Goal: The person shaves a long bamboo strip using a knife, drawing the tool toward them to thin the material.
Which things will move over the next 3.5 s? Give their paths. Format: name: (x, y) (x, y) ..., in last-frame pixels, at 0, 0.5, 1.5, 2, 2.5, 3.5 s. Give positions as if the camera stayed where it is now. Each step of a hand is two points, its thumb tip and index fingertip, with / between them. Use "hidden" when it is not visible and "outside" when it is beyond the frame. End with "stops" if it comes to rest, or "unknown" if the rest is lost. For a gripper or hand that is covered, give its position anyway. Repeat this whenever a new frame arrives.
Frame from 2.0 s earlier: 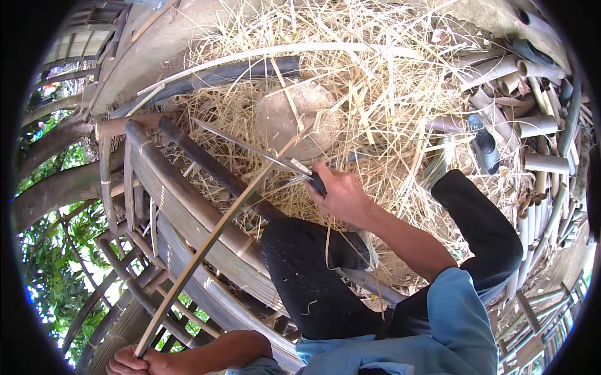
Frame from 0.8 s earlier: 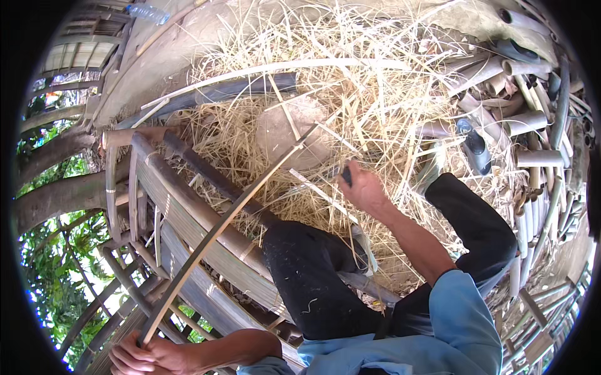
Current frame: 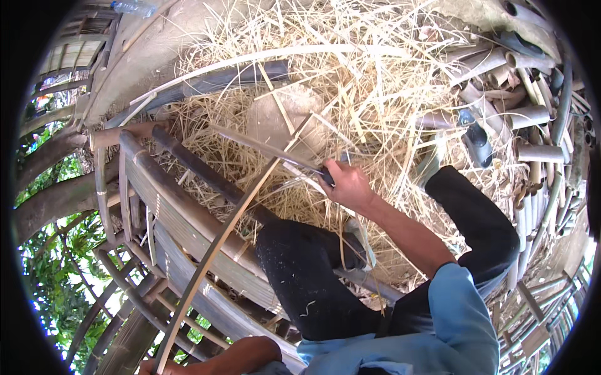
long knife with black handle: (280, 155) (300, 143) (322, 145) (343, 119) (332, 137) (258, 180)
long bamboo strip: (224, 232) (222, 227) (224, 228) (165, 341) outside (169, 326)
right hand: (323, 174)/(330, 165) (329, 171)/(338, 166) (341, 165)/(348, 159) (362, 151)/(370, 144) (348, 170)/(360, 169) (315, 224)/(317, 189)

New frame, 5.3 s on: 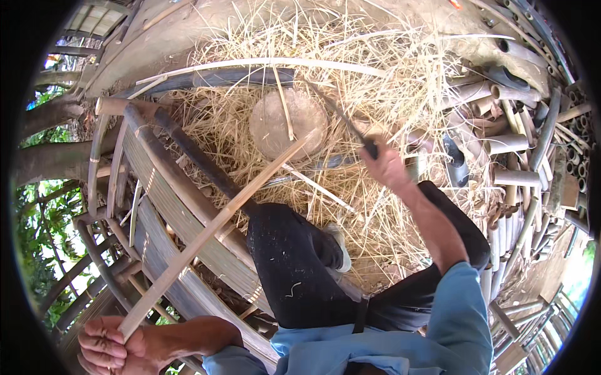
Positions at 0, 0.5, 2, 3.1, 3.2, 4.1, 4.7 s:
long knife with black handle: (346, 120) (303, 137) (301, 121) (419, 87) (401, 95) (277, 125) (158, 228)
long bamboo strip: (224, 217) (242, 200) (251, 199) (188, 289) (179, 276) (142, 235) (206, 283)
right hand: (364, 151)/(371, 141) (320, 160)/(327, 147) (317, 158)/(328, 154) (393, 120)/(398, 117) (383, 134)/(392, 130) (294, 182)/(308, 165) (180, 260)/(182, 245)

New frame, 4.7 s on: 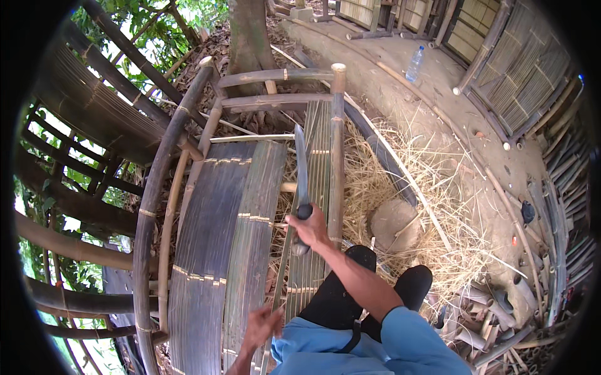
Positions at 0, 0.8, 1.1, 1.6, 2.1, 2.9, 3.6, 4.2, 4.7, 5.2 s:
long knife with black handle: (302, 183) (284, 162) (294, 155) (299, 171) (305, 285) (287, 326) (282, 309) (313, 185) (273, 142) (343, 147)
long bamboo strip: (286, 248) (282, 251) (288, 247) (292, 269) (280, 333) (301, 341) (299, 318) (289, 230) (295, 217) (290, 235)
left hand: (281, 311)/(282, 319) (274, 334)/(280, 348) (278, 330)/(282, 343) (290, 305)/(295, 317) (294, 353)/(278, 347) outside outside (301, 280)/(282, 266) (307, 270)/(285, 264) (303, 279)/(282, 262)
right hand: (287, 216)/(297, 210) (281, 193)/(288, 190) (287, 186)/(294, 185) (308, 201)/(314, 196) (309, 286)/(300, 284) (302, 301)/(288, 304) (305, 286)/(292, 285) (315, 205)/(320, 193) (276, 142)/(274, 142) (351, 178)/(349, 170)

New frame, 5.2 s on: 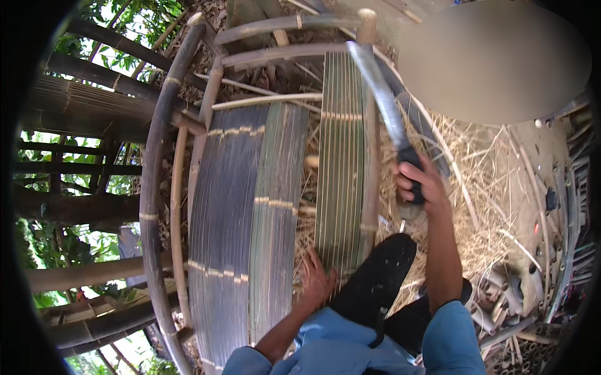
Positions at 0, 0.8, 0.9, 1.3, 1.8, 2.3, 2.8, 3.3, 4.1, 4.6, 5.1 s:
long knife with black handle: (392, 122) (444, 234) (443, 237) (464, 226) (491, 235) (467, 277) (421, 261) (426, 279) (389, 284) (419, 235) (399, 235)
long bamboo strip: (317, 216) (271, 230) (288, 212) (383, 263) (376, 278) (421, 226) (357, 248) (382, 283) (373, 291) (375, 277) (368, 253)
left hand: (332, 265)/(309, 247) (278, 266)/(275, 264) (301, 239)/(302, 243) (440, 273)/(433, 262) (388, 313)/(381, 275) unknown
right hand: (402, 166)/(396, 151) (431, 278)/(447, 240) (430, 269)/(450, 235) (480, 241)/(455, 235) (503, 237)/(485, 243) (452, 287)/(451, 282) (406, 289)/(419, 277) (413, 301)/(429, 289) (390, 318)/(407, 312) (415, 269)/(422, 268) (403, 263)/(410, 262)

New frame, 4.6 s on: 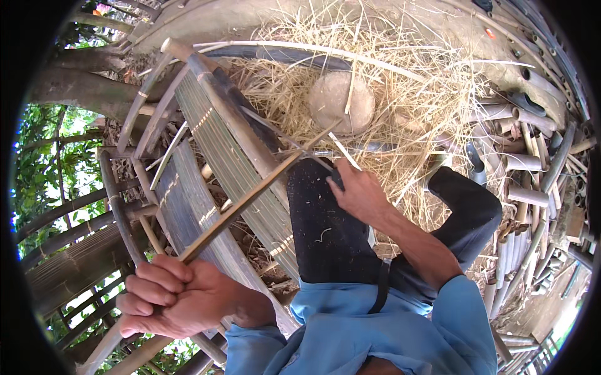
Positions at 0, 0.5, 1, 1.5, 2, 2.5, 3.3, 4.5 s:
long knife with black handle: (299, 146) (291, 161) (385, 170) (294, 158) (296, 150) (262, 199) (379, 162) (285, 158)
long bamboo strip: (225, 220) (239, 194) (245, 185) (225, 223) (227, 225) (239, 214) (254, 190) (241, 211)
left hand: (120, 330)/(154, 308) (104, 310)/(140, 306) (92, 296)/(125, 294) (148, 352)/(148, 313) (154, 354)/(158, 315) (143, 348)/(165, 319) (118, 320)/(138, 299) (138, 334)/(154, 310)
right hand: (331, 177)/(341, 170) (322, 181)/(332, 173) (380, 170)/(385, 164) (324, 198)/(336, 177) (322, 185)/(334, 175) (307, 221)/(316, 209) (375, 164)/(381, 159) (322, 192)/(332, 186)

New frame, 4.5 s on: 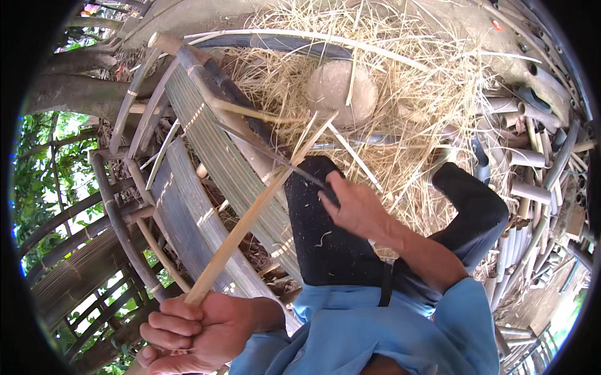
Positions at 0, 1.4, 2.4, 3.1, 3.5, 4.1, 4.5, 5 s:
long knife with black handle: (282, 161) (217, 271) (341, 142) (252, 204) (304, 157) (278, 182) (374, 161) (348, 154)
long bamboo strip: (237, 234) (240, 250) (253, 219) (249, 234) (248, 232) (243, 215) (246, 206) (219, 213)
left hand: (150, 373)/(160, 348) outside/(183, 359) (150, 369)/(169, 351) (169, 370)/(180, 358) (171, 374)/(181, 354) (145, 369)/(155, 341) (132, 360)/(147, 335) (130, 343)/(126, 308)
right hand: (323, 197)/(333, 190) (300, 278)/(303, 260) (362, 166)/(367, 158) (313, 211)/(328, 197) (344, 187)/(352, 179) (317, 207)/(325, 193) (368, 162)/(376, 157) (349, 172)/(359, 163)

